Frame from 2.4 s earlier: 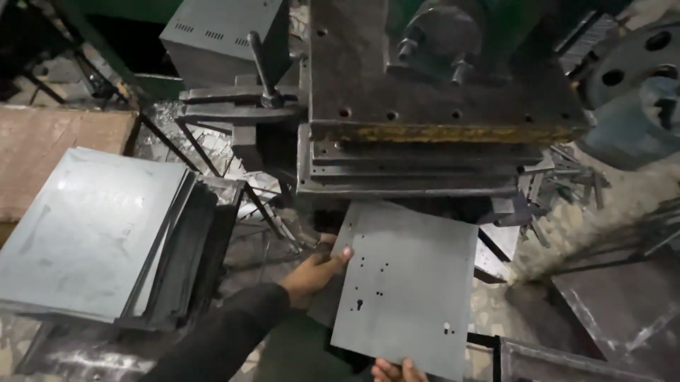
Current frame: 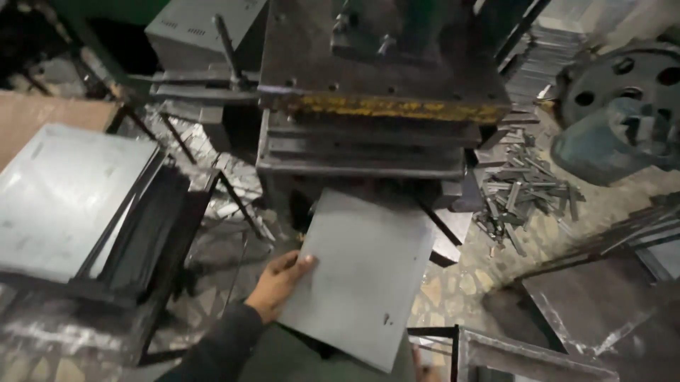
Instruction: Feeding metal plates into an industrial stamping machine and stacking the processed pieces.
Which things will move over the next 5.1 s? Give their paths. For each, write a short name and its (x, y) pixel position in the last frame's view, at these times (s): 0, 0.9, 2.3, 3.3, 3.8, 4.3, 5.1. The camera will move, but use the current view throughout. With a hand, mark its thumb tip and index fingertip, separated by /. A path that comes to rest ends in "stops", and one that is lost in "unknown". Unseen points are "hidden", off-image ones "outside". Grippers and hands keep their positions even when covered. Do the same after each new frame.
gray metal plate with punched holes: (359, 276) (372, 288) (361, 266) (340, 278) stops
gray metal plate: (66, 199) (66, 199) (66, 199) (66, 241) (240, 196) (362, 159) (367, 160)
left hand: (312, 260)/(317, 263) (328, 255)/(321, 249) (327, 232)/(327, 239) (112, 273)/(84, 244) (172, 229)/(187, 219) (292, 181)/(298, 178) (304, 171)/(311, 175)

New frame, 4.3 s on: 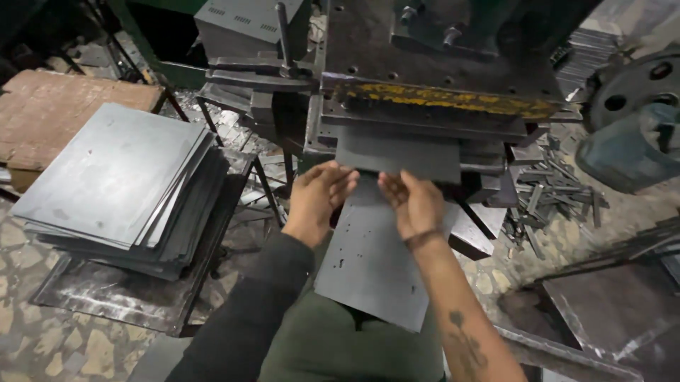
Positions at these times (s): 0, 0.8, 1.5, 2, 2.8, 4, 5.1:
gray metal plate: (398, 149) (416, 148) (403, 145) (430, 145) (406, 157) (323, 267) (323, 267)
gray metal plate: (112, 172) (112, 172) (112, 172) (112, 172) (112, 172) (105, 185) (258, 161)
left hand: (333, 168)/(338, 166) (343, 159)/(348, 164) (323, 161)/(330, 167) (344, 168)/(353, 172) (144, 209)/(115, 186) (199, 205)/(141, 181) (215, 203)/(225, 197)
right hand: (407, 173)/(402, 175) (411, 162)/(405, 166) (394, 163)/(389, 166) (415, 166)/(411, 170) (409, 163)/(404, 165) (391, 298)/(378, 310) (350, 270)/(340, 254)

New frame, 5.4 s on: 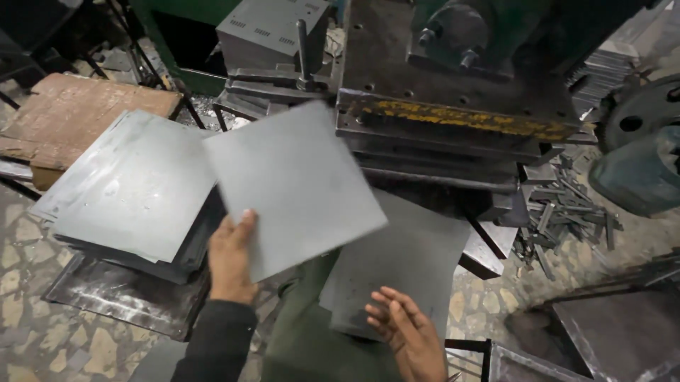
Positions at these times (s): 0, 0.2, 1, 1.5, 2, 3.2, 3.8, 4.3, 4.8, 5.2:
gray metal plate: (292, 189) (386, 199) (424, 161) (431, 167) (433, 164) (406, 282) stops
gray metal plate: (136, 186) (136, 186) (136, 186) (136, 186) (149, 173) (406, 191) (421, 160) (431, 164) stops
left hand: (251, 212)/(258, 209) (331, 199)/(334, 196) (366, 165)/(371, 171) (367, 183)/(373, 188) (190, 190)/(147, 174) (345, 182)/(356, 184) (362, 160)/(368, 164) (370, 162)/(377, 165) stops
right hand: (397, 301)/(383, 287) (407, 266)/(392, 256) (430, 172)/(428, 174) (439, 176)/(438, 175) (440, 168)/(438, 173) (420, 237)/(404, 238) (432, 172)/(430, 174) (440, 173)/(438, 176) (441, 172)/(439, 176) (436, 170)/(429, 171)

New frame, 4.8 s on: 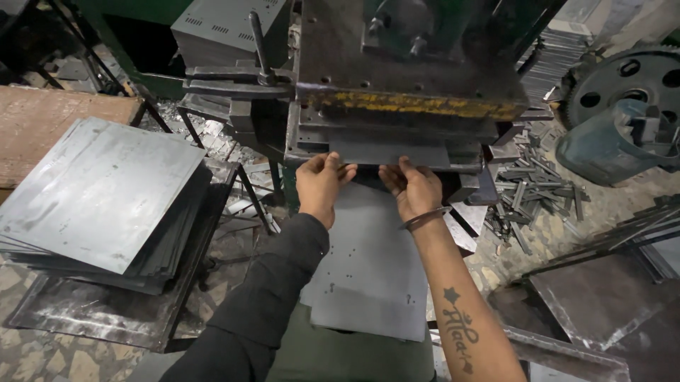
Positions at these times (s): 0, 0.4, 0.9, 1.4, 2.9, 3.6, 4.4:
gray metal plate: (388, 152) (389, 155) (382, 234) (369, 268) stops
gray metal plate: (103, 192) (103, 192) (82, 197) (67, 139) (389, 149) (393, 153) (389, 191)
left hand: (332, 153)/(340, 156) (334, 153)/(342, 157) (157, 201)/(109, 184) (55, 164)/(55, 172) (331, 156)/(337, 158) (335, 157)/(341, 160) (197, 182)/(178, 166)
right hand: (405, 157)/(404, 162) (401, 156)/(395, 158) (399, 289)/(394, 287) (382, 310)/(374, 319) (404, 157)/(401, 158) (407, 158)/(404, 159) (407, 232)/(396, 237)

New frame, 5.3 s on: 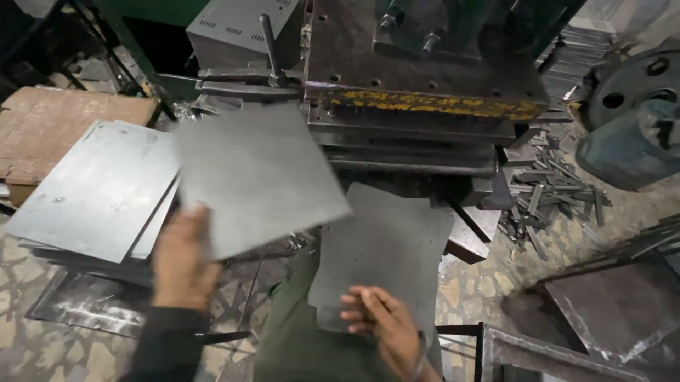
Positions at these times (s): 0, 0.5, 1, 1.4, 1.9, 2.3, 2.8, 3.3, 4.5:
gray metal plate: (258, 178) (385, 167) (390, 149) (402, 156) (402, 155) (401, 156) (402, 218) (380, 266) (380, 266)
gray metal plate: (96, 191) (96, 191) (96, 191) (96, 191) (96, 191) (96, 191) (96, 191) (106, 200) (375, 154)
left hand: (192, 206)/(207, 205) (326, 164)/(331, 164) (337, 157)/(346, 163) (348, 159)/(357, 167) (349, 159)/(358, 166) (348, 157)/(358, 164) (168, 144)/(170, 144) (162, 231)/(137, 205) (325, 164)/(332, 166)
right hand: (371, 292)/(354, 290) (402, 197)/(400, 200) (406, 160)/(405, 161) (417, 163)/(415, 163) (417, 162)/(415, 164) (417, 160)/(412, 164) (416, 278)/(405, 279) (391, 325)/(381, 344) (398, 176)/(393, 178)

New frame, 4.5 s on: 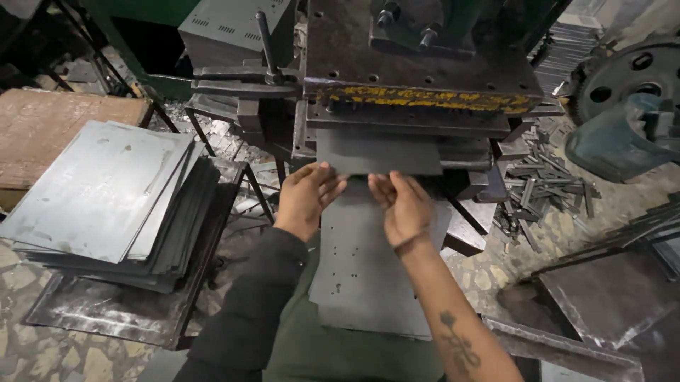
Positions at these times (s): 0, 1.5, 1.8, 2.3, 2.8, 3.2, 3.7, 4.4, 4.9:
gray metal plate: (377, 152) (417, 153) (430, 170) (396, 254) (396, 266) stops
gray metal plate: (96, 189) (96, 189) (96, 189) (116, 193) (96, 143) (345, 180) (388, 149) (404, 149) (405, 151)
left hand: (322, 164)/(329, 166) (353, 161)/(360, 163) (255, 151)/(262, 143) (189, 228)/(144, 202) (80, 234)/(47, 184) (277, 189)/(285, 186) (327, 167)/(336, 169) (344, 159)/(356, 165) (347, 161)/(357, 165)
right hand: (396, 174)/(391, 176) (420, 159)/(411, 160) (411, 190)/(399, 196) (388, 320)/(378, 324) (386, 298)/(370, 305) (378, 259)/(362, 249) (396, 162)/(389, 166) (412, 158)/(407, 162) (413, 159)/(410, 162)

